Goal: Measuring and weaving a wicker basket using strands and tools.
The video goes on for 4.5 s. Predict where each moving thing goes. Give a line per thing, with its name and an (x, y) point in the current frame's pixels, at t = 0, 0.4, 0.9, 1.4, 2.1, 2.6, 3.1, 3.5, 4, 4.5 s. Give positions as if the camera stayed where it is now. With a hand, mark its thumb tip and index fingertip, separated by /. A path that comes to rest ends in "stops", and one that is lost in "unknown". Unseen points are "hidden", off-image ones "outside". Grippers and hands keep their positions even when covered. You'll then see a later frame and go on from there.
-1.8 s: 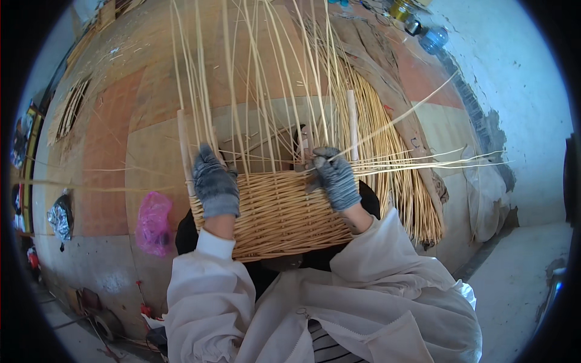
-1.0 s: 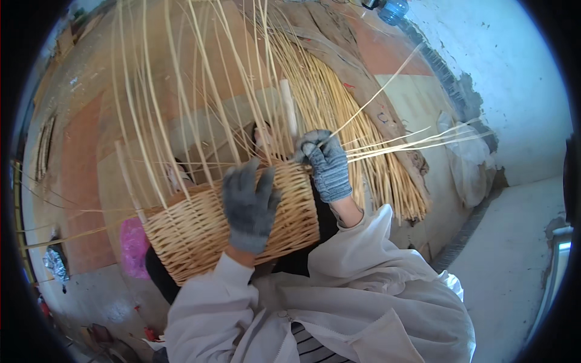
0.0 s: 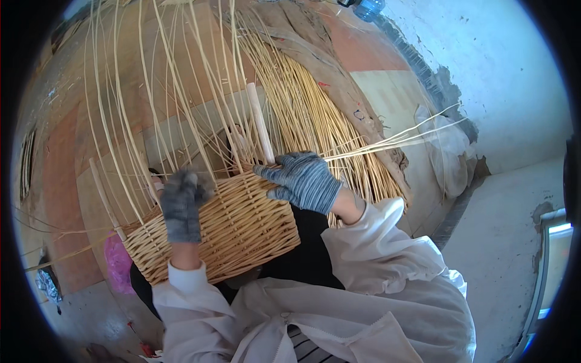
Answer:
wicker basket: (216, 222) (232, 223) (208, 234) (207, 225) (181, 241) (194, 243) (205, 236) (210, 231) (192, 243) (182, 249)
thick wicker strand: (73, 254) (73, 254) (73, 254) (54, 293) (121, 83) (250, 138) (255, 131) hidden hidden hidden
left hand: (188, 167)/(194, 165) (242, 96)/(243, 90) (141, 240)/(119, 229) (129, 251)/(127, 241) (139, 216)/(134, 206) (95, 255)/(91, 249) (136, 193)/(133, 196) (208, 215)/(182, 197) (235, 206)/(211, 181) (132, 241)/(116, 230)
right hand: (270, 194)/(261, 166) (244, 184)/(260, 169) (161, 255)/(158, 243) (98, 287)/(89, 275) (123, 151)/(124, 130) (194, 173)/(187, 167) (196, 174)/(190, 174) (205, 106)/(192, 113) (238, 136)/(243, 114) (205, 220)/(197, 217)

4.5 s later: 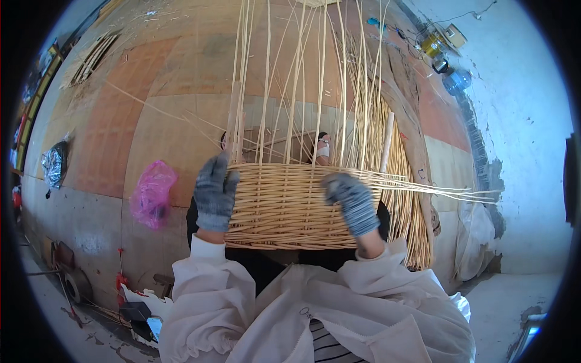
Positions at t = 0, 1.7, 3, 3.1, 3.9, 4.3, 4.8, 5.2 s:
wicker basket: (292, 204) (295, 203) (299, 205) (303, 204) (310, 204) stops
thin wicker strand: (159, 111) (159, 111) (324, 143) (331, 149) (281, 159) (311, 158) hidden hidden
left hand: (232, 174)/(224, 156) (266, 153)/(253, 129) (238, 172)/(224, 152) (254, 168)/(249, 147) (268, 155)/(267, 151) (269, 165)/(270, 154) (326, 174)/(332, 158) (316, 143)/(315, 130)
right hand: (332, 190)/(326, 184) (303, 156)/(310, 130) (275, 151)/(268, 150) (277, 155)/(270, 155) (251, 256)/(239, 238) (283, 165)/(284, 163) (283, 166)/(284, 156) (278, 160)/(275, 153)

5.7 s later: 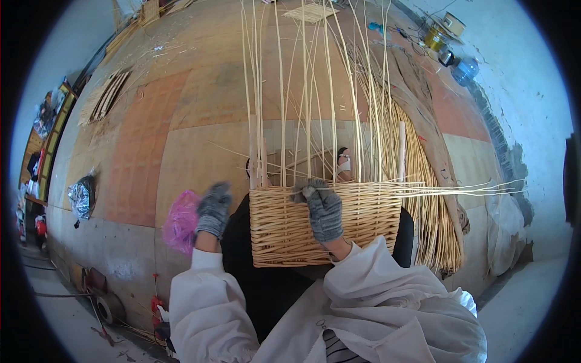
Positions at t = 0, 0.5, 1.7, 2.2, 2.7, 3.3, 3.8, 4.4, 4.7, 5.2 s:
wicker basket: (322, 222) (305, 221) (327, 220) (337, 222) (354, 246) (423, 266) (378, 194) (375, 153) (376, 205) (328, 246)
left hand: (225, 195)/(226, 184) (269, 177)/(266, 177) (326, 205)/(315, 183) (260, 188)/(250, 176) (241, 217)/(245, 216) (455, 322)/(453, 291) (437, 286)/(430, 280) (508, 168)/(485, 176) (260, 104)/(276, 98) (235, 179)/(261, 187)
right hand: (305, 190)/(298, 188) (283, 128)/(281, 125) (371, 178)/(375, 163) (406, 161)/(408, 162) (433, 209)/(434, 216) (440, 302)/(452, 289) (480, 174)/(489, 168) (472, 140)/(473, 141) (448, 133)/(454, 143) (401, 190)/(411, 196)

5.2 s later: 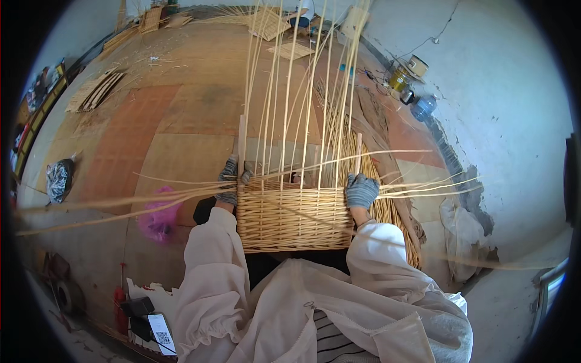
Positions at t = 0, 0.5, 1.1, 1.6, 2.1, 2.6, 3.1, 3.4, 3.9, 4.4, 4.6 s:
wicker basket: (294, 216) (286, 212) (283, 206) (281, 210) (290, 205) (285, 207) (295, 210) (302, 202) (296, 206) (298, 208) (306, 207)
thin wicker strand: (340, 159) (323, 126) (284, 108) (330, 111) (364, 174) hidden hidden hidden hidden hidden hidden
thin wicker strand: hidden hidden hidden hidden hidden hidden (358, 143) (389, 169) (389, 147) (387, 126) (411, 154)
left hand: (228, 155)/(245, 164) (253, 195)/(243, 180) (252, 190)/(242, 179) (258, 187)/(245, 174) (256, 187)/(243, 176) (260, 170)/(260, 168) (252, 176)/(246, 168) (271, 180)/(259, 166) (292, 173)/(275, 178) (287, 171)/(266, 157) (290, 171)/(270, 171)
right hand: (351, 176)/(359, 182) (273, 154)/(274, 147) (258, 155)/(254, 150) (238, 168)/(247, 165) (278, 173)/(278, 172) (279, 142)/(287, 129) (315, 170)/(309, 170) (326, 175)/(321, 171) (296, 135)/(296, 117) (348, 139)/(346, 132) (360, 166)/(351, 163)

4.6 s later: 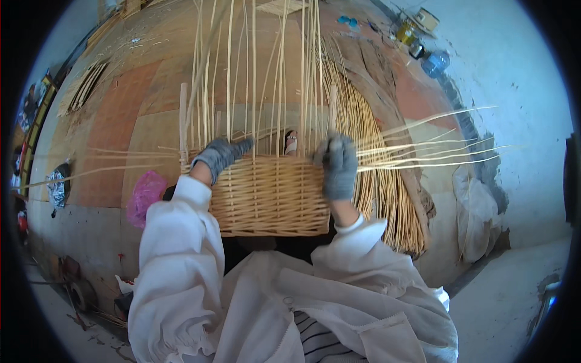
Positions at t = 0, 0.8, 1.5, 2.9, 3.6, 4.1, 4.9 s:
wicker basket: (268, 194) (263, 192) (255, 192) (249, 192) (241, 190) (248, 184) (256, 186)
thick wicker strand: (207, 50) (207, 50) (207, 50) (218, 65) (194, 90) hidden hidden
left hand: (251, 148)/(233, 148) (289, 151)/(271, 150) (305, 169)/(288, 151) (207, 176)/(192, 162) (206, 179)/(195, 167) (251, 171)/(233, 147) (325, 177)/(314, 144)
right hand: (334, 140)/(323, 136) (316, 119)/(315, 110) (299, 98)/(303, 77) (204, 156)/(215, 146) (224, 136)/(225, 139) (257, 106)/(258, 93) (332, 118)/(336, 103)

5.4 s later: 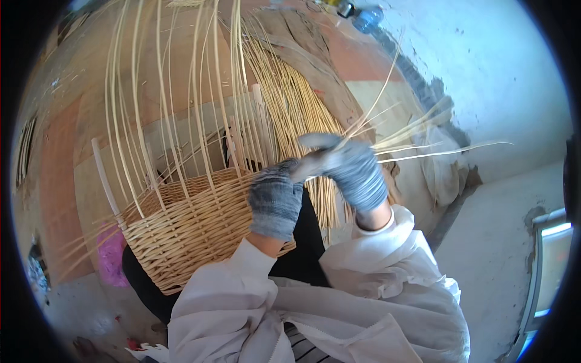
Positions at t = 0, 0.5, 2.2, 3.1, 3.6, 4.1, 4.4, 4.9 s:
wicker basket: (204, 227) (216, 219) (194, 235) (203, 234) (189, 237) (182, 233) (190, 235) (202, 231)
thin wicker strand: hidden hidden (56, 238) (56, 238) (56, 238) (56, 238) (56, 238) (146, 186)
left hand: (296, 177)/(285, 160) (222, 153)/(223, 150) (165, 224)/(140, 213) (263, 200)/(237, 166) (137, 234)/(124, 225) (150, 229)/(135, 215) (150, 232)/(135, 220) (150, 225)/(134, 215)
right hand: (322, 147)/(306, 134) (265, 172)/(265, 152) (186, 164)/(186, 152) (237, 116)/(236, 89) (149, 210)/(144, 211) (154, 155)/(155, 148) (203, 187)/(185, 190) (147, 177)/(148, 176)

